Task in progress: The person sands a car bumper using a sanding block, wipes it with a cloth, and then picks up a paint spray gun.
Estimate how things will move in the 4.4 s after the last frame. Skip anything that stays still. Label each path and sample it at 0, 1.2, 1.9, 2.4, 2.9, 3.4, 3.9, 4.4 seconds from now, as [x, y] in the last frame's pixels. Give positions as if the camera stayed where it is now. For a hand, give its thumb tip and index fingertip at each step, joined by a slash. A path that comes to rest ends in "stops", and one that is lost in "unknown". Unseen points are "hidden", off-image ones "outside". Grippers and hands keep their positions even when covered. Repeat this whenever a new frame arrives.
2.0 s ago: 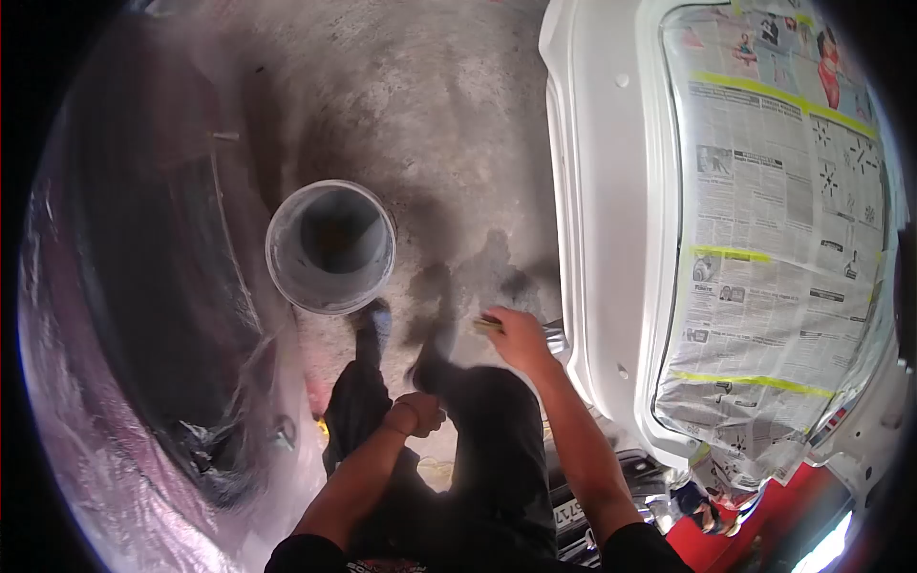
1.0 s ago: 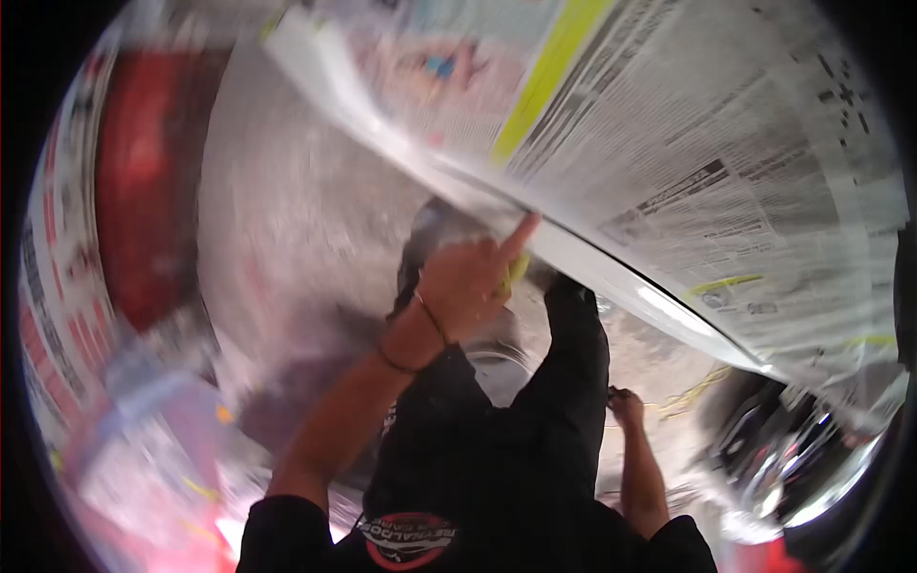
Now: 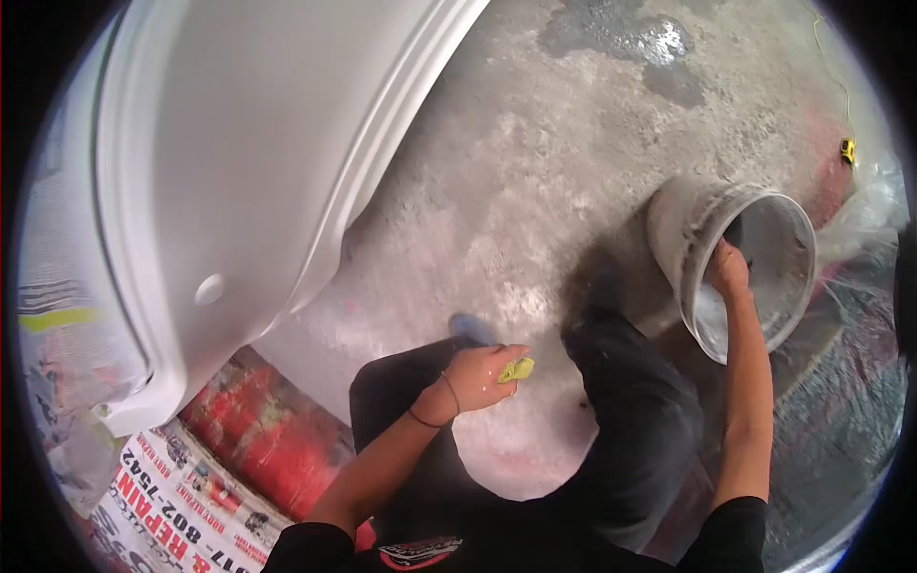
black and yellow sanding block: [732, 232] [477, 150] [432, 103] [424, 112] [423, 123] [438, 93] [414, 140] [446, 78]
yellow cloth: [516, 370] [419, 308] [381, 300] [373, 304] [374, 299] [377, 297] stops
left hand: [513, 383]/[525, 351] [426, 313]/[417, 290] [390, 305]/[378, 289] [381, 309]/[369, 292] [380, 306]/[368, 291] [384, 303]/[374, 288] stops
right hand: [710, 254]/[708, 240] [465, 144]/[473, 138] [422, 90]/[434, 98] [411, 98]/[423, 102] [408, 106]/[419, 115] [421, 85]/[431, 99] [396, 121]/[410, 132] [423, 78]/[434, 89]

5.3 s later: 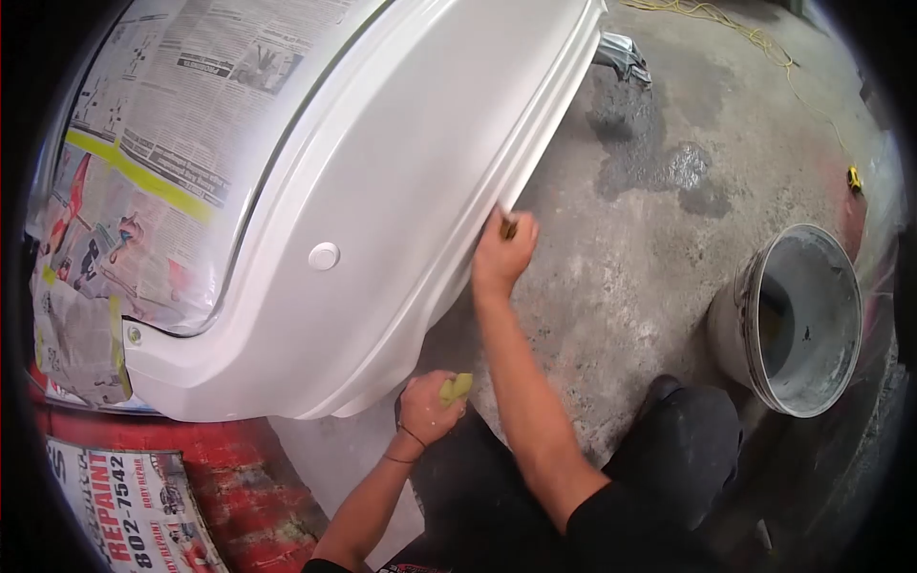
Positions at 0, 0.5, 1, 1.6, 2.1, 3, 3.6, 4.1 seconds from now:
black and yellow sanding block: [507, 225] [515, 208] [525, 212] [510, 219] [519, 196] [517, 209] [508, 221] [523, 198]
yellow cloth: [456, 388] [466, 382] [480, 379] [461, 385] [463, 387] [468, 385] [467, 382] [474, 378]
left hand: [461, 400]/[454, 379] [470, 391]/[465, 373] [481, 387]/[479, 368] [468, 394]/[463, 375] [467, 395]/[463, 375] [472, 394]/[467, 375] [474, 391]/[469, 371] [482, 388]/[476, 369]
right hand: [498, 204]/[505, 222] [506, 194]/[511, 211] [507, 212]/[515, 209] [497, 214]/[507, 216] [503, 195]/[511, 198] [498, 205]/[509, 205] [496, 209]/[506, 212] [508, 193]/[519, 197]

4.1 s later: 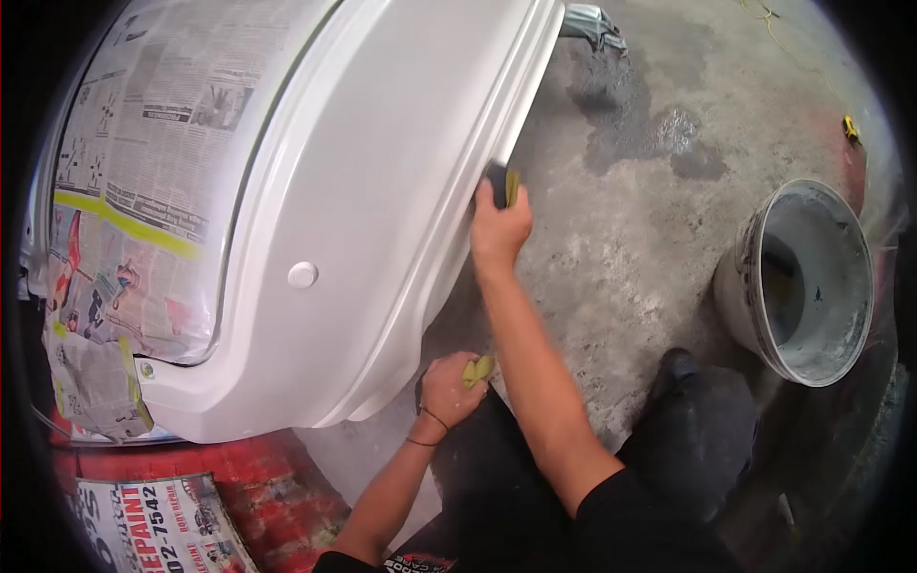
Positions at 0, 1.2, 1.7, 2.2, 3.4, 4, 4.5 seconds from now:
black and yellow sanding block: [502, 185] [543, 191] [501, 168] [493, 205] [508, 158] [727, 200] [774, 285]
yellow cloth: [477, 371] [480, 366] [482, 367] [468, 376] [475, 371] [512, 354] [609, 244]
left hand: [485, 380]/[477, 362] [484, 377]/[479, 357] [484, 375]/[480, 357] [473, 386]/[468, 367] [481, 381]/[475, 363] [522, 364]/[514, 346] [594, 239]/[612, 226]
right hand: [485, 182]/[498, 184] [533, 200]/[539, 196] [490, 178]/[499, 186] [473, 206]/[485, 215] [493, 158]/[509, 166] [789, 218]/[758, 181] [627, 216]/[630, 193]

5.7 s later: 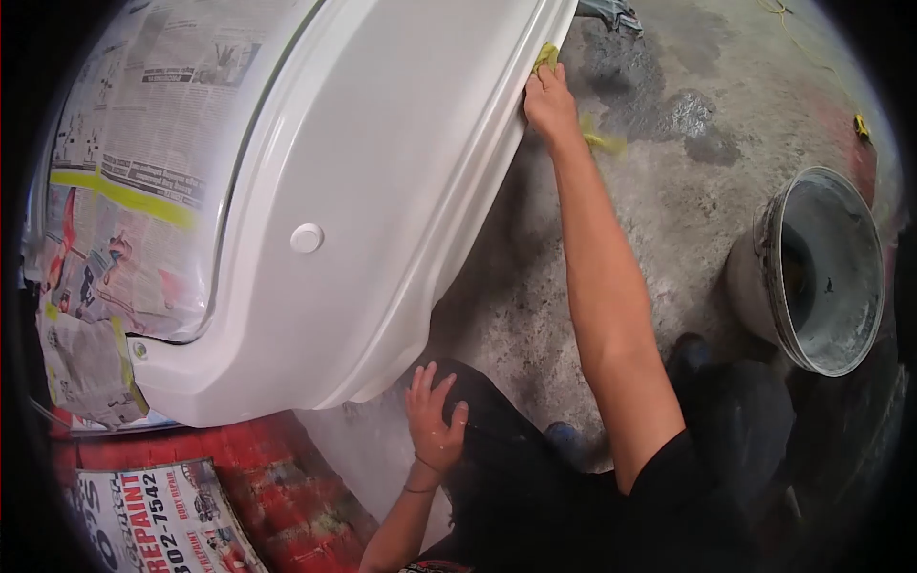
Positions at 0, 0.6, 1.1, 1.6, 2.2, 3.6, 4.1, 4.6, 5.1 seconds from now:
gray plastic bucket: [811, 272] [811, 272] [811, 272] [813, 287] [796, 340] hidden hidden hidden hidden
yellow cloth: [546, 59] [444, 373] [582, 474] outside outside outside hidden hidden hidden
left hand: [465, 406]/[453, 378] [463, 466]/[436, 406] [582, 476]/[580, 457] outside/[524, 572] outside outside unknown
right hand: [531, 80]/[537, 67] [451, 356]/[440, 363] [594, 463]/[573, 476] [816, 354]/[793, 376] [767, 422]/[753, 422] outside unknown

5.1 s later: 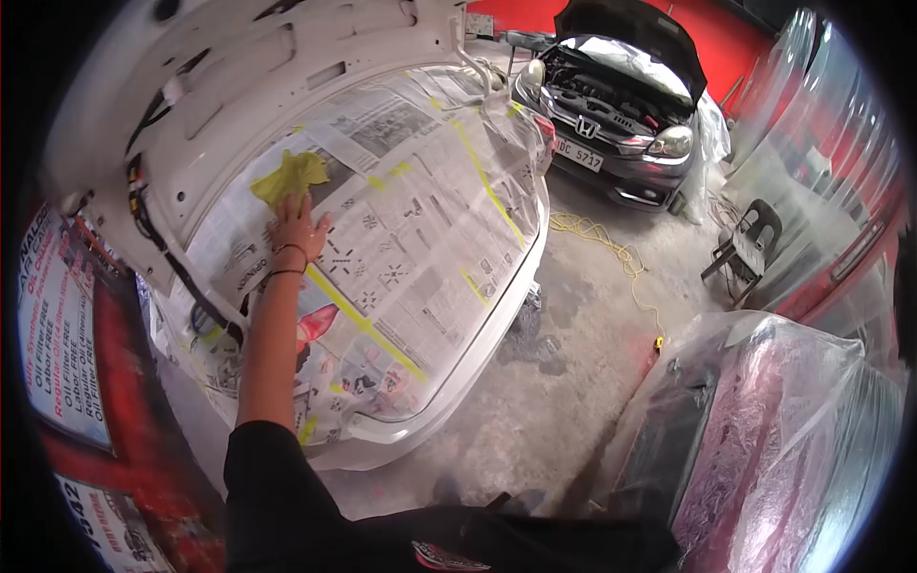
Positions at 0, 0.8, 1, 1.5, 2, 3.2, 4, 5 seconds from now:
left hand: [326, 219]/[307, 195] [479, 477]/[471, 477] [510, 402]/[502, 406] [570, 251]/[565, 258] [585, 213]/[578, 222] [454, 94]/[452, 100] [453, 57]/[451, 60] [500, 56]/[498, 58]
right hand: [575, 530]/[570, 538] [749, 213]/[755, 229] [719, 155]/[705, 165] [688, 107]/[676, 107] [660, 80]/[653, 81] [482, 74]/[482, 80] [505, 57]/[505, 64] [546, 34]/[549, 34]

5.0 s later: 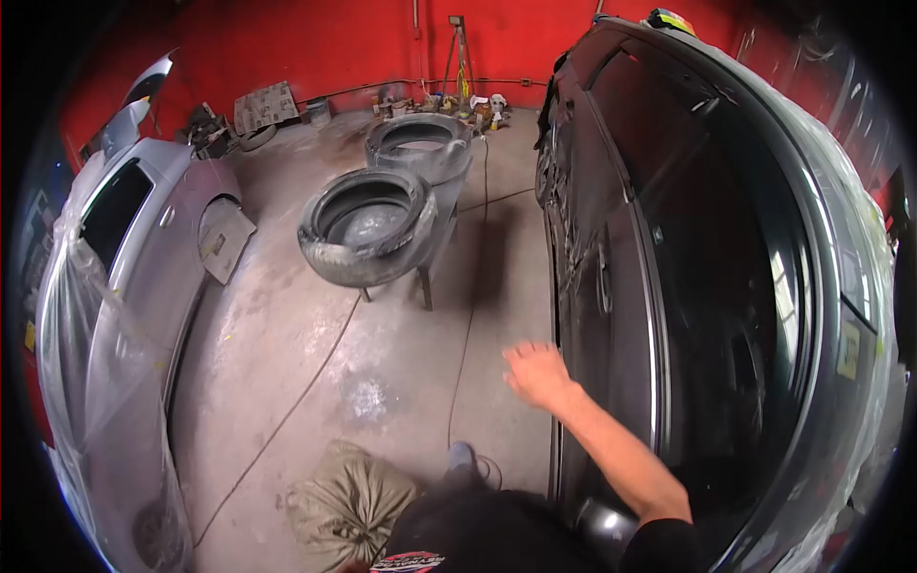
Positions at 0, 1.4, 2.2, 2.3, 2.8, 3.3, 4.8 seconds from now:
paint spray gun: hidden [480, 125] [480, 125] [480, 125] [480, 125] [487, 125] [482, 77]
left hand: [374, 548]/[371, 549] [509, 83]/[510, 84] [484, 95]/[480, 99] [481, 99]/[473, 101] [474, 106]/[468, 108] [476, 105]/[472, 108] [514, 100]/[515, 107]
right hand: [503, 380]/[511, 352] [521, 127]/[522, 131] [493, 90]/[493, 93] [493, 101]/[494, 103] [481, 127]/[485, 129] [484, 129]/[487, 131] [489, 77]/[485, 83]

